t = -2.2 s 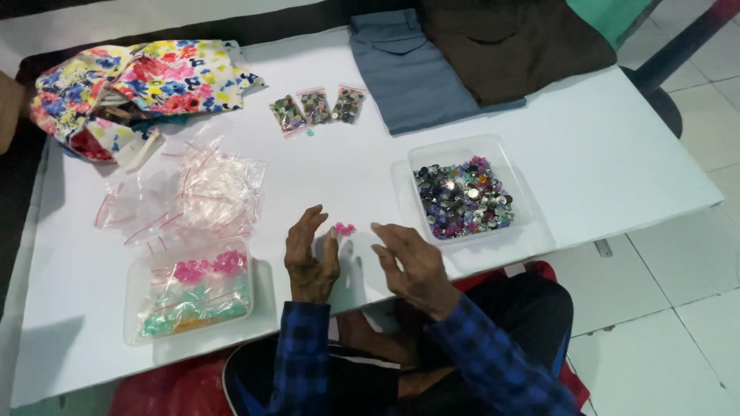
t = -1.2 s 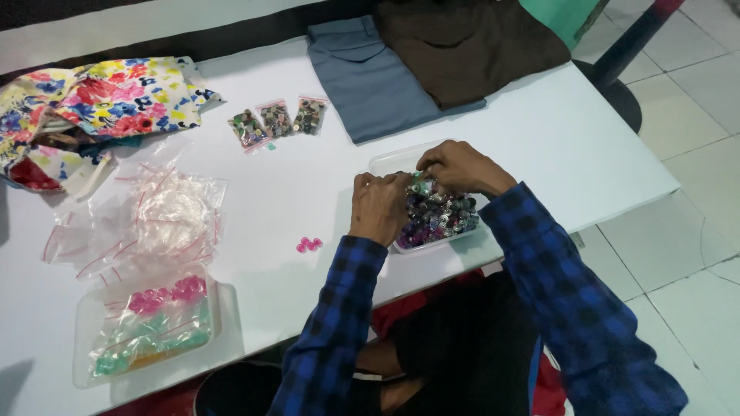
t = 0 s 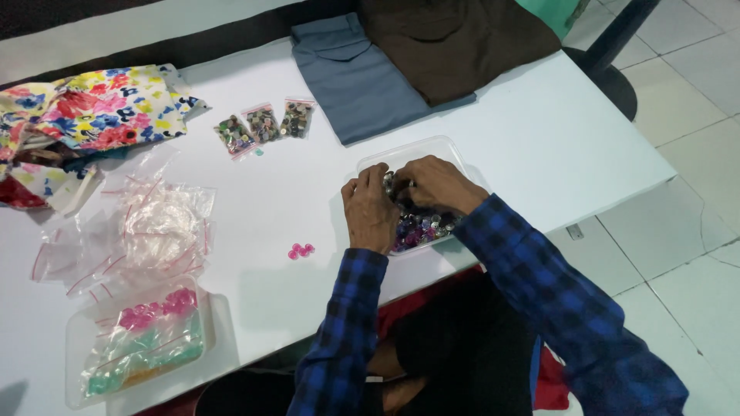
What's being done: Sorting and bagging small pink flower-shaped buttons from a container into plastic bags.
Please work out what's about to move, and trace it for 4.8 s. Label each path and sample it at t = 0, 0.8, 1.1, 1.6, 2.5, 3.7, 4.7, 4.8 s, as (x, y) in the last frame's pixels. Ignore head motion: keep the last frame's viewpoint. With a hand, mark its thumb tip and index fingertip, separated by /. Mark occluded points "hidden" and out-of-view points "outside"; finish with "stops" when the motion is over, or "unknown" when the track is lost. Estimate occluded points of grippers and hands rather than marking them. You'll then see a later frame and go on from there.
single pink button: hidden hidden (421, 170) (416, 173) (408, 179) hidden hidden hidden
left hand: (384, 193)/(388, 170) (400, 187)/(402, 178) (397, 188)/(399, 174) (399, 191)/(401, 180) (407, 191)/(407, 184) (403, 198)/(406, 189) (405, 192)/(409, 176) (404, 186)/(408, 182)
right hand: (407, 190)/(400, 187) (433, 179)/(428, 182) (420, 172)/(417, 175) (428, 173)/(425, 166) (411, 186)/(401, 189) (430, 177)/(426, 174) (415, 170)/(415, 162) (416, 166)/(418, 158)

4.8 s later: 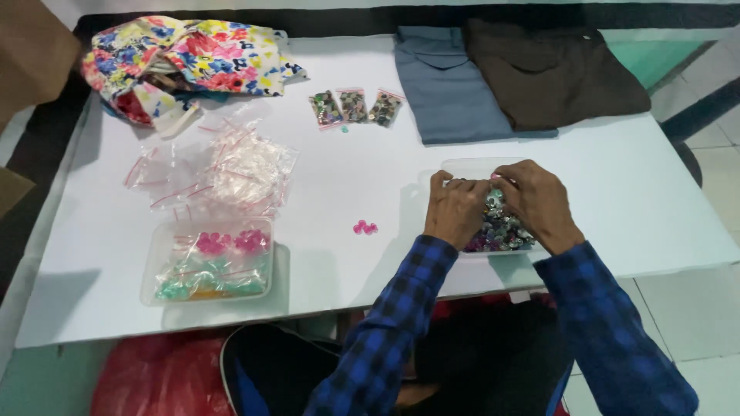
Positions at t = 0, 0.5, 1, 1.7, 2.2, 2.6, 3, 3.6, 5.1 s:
bunch of pink flower-shaped buttons: (365, 228) (365, 228) (365, 228) (361, 234) (362, 236) (362, 237) (360, 237) (357, 238) (359, 250)
single pink button: (495, 177) (386, 246) (360, 238) hidden hidden hidden hidden hidden hidden
left hand: (480, 194)/(486, 191) (367, 239)/(367, 236) (354, 244)/(358, 235) (358, 246)/(353, 221) (354, 245)/(358, 225) (355, 246)/(358, 225) (355, 250)/(357, 227) (349, 251)/(352, 226) (307, 227)/(312, 215)
right hand: (495, 179)/(497, 173) (384, 252)/(387, 245) (361, 246)/(362, 237) (362, 247)/(363, 216) (361, 247)/(357, 223) (360, 248)/(357, 222) (360, 249)/(357, 222) (357, 250)/(355, 223) (315, 157)/(310, 155)

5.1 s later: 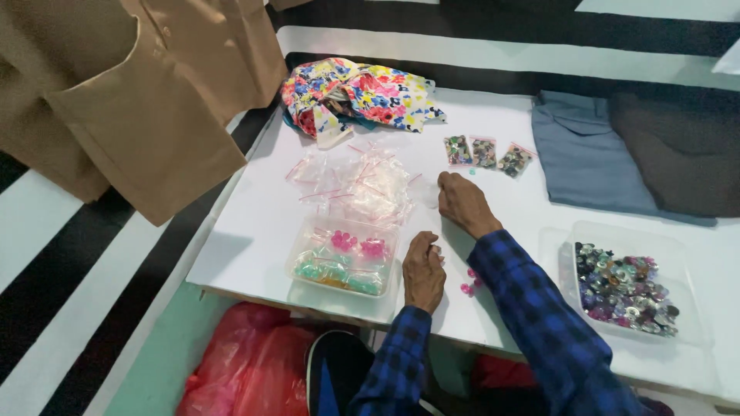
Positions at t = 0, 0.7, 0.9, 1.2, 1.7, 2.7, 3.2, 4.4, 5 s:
small clear zip bag: (425, 192) (501, 243) (505, 242) (505, 244) (501, 266) (507, 277) (460, 265) (467, 266) (459, 272)
left hand: (430, 248)/(435, 238) (482, 252)/(483, 246) (488, 251)/(486, 248) (509, 263)/(515, 262) (487, 264)/(494, 255) (495, 287)/(496, 283) (455, 275)/(453, 262) (461, 278)/(466, 257) (462, 269)/(466, 253)
right hand: (447, 189)/(441, 187) (532, 243)/(524, 238) (536, 245)/(542, 231) (515, 256)/(513, 249) (510, 277)/(506, 260) (523, 286)/(510, 282) (493, 274)/(495, 260) (485, 269)/(476, 251) (485, 269)/(480, 267)

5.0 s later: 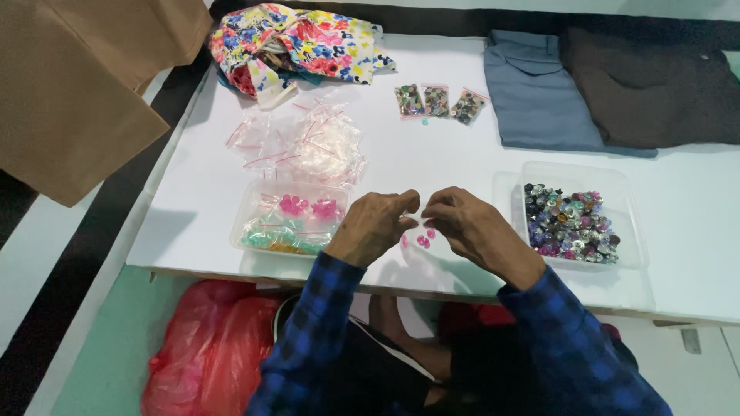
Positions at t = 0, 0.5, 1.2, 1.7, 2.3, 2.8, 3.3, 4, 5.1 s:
bunch of pink flower-shaped buttons: (424, 238) (424, 238) (424, 238) (424, 238) (403, 228) (394, 235) (381, 234) (391, 236) (407, 250)
small clear zip bag: (408, 230) (399, 223) (422, 224) (422, 221) (401, 220) (394, 227) (385, 224) (393, 227) (408, 237)
left hand: (411, 226)/(414, 209) (392, 222)/(395, 216) (415, 226)/(418, 212) (411, 223)/(410, 212) (395, 223)/(392, 214) (396, 227)/(401, 205) (378, 228)/(380, 212) (388, 229)/(389, 211) (422, 222)/(413, 213)
right hand: (431, 224)/(426, 223) (430, 233)/(430, 223) (435, 211)/(432, 203) (446, 203)/(437, 196) (434, 213)/(431, 205) (405, 216)/(394, 196) (415, 241)/(412, 235) (403, 214)/(396, 189) (423, 222)/(415, 203)

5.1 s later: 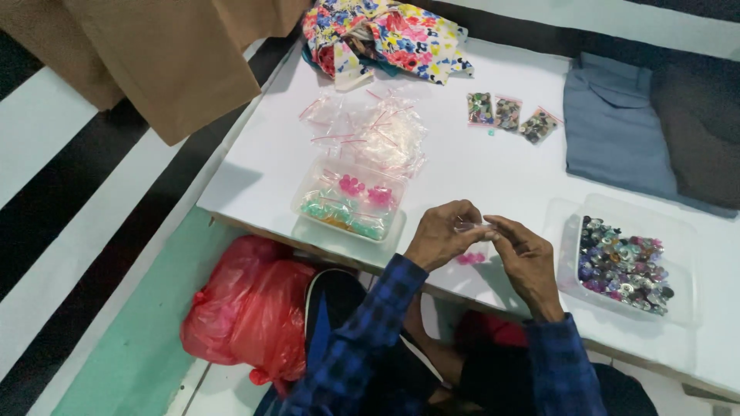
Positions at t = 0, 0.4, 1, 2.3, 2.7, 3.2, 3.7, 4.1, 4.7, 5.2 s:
bunch of pink flower-shaped buttons: (471, 258) (471, 242) (372, 174) hidden hidden hidden hidden (361, 194) stops
small clear zip bag: (472, 245) (470, 232) (362, 184) hidden hidden hidden hidden (354, 201) stops
left hand: (490, 234)/(482, 223) (479, 213)/(470, 213) (343, 199)/(334, 202) (336, 209)/(330, 203) (337, 212)/(335, 204) (336, 217)/(337, 208) (344, 215)/(344, 207) (448, 229)/(448, 223) (610, 256)/(628, 250) (624, 250)/(637, 236)
right hand: (491, 235)/(488, 214) (473, 249)/(472, 231) (371, 170)/(374, 154) (339, 200)/(330, 181) (339, 201)/(333, 188) (349, 202)/(345, 196) (362, 186)/(361, 183) (479, 194)/(479, 185) (649, 272)/(644, 263) (669, 259)/(657, 257)

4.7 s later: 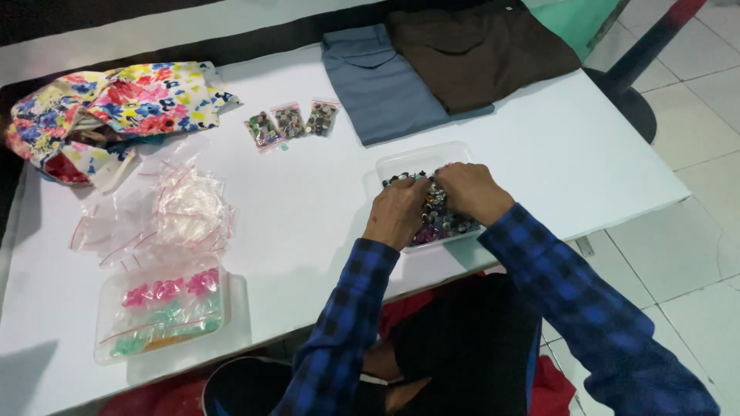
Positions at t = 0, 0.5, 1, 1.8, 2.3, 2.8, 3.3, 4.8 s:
left hand: (417, 201)/(426, 188) (420, 192)/(422, 175) (418, 194)/(419, 185) (429, 203)/(432, 194) (429, 201)/(432, 198) (431, 198)/(430, 194) (427, 201)/(427, 196) (437, 201)/(437, 193)
right hand: (452, 194)/(447, 188) (452, 180)/(447, 182) (450, 199)/(447, 191) (431, 196)/(428, 204) (463, 218)/(462, 214) (461, 213)/(461, 210) (468, 205)/(461, 198) (437, 193)/(428, 201)

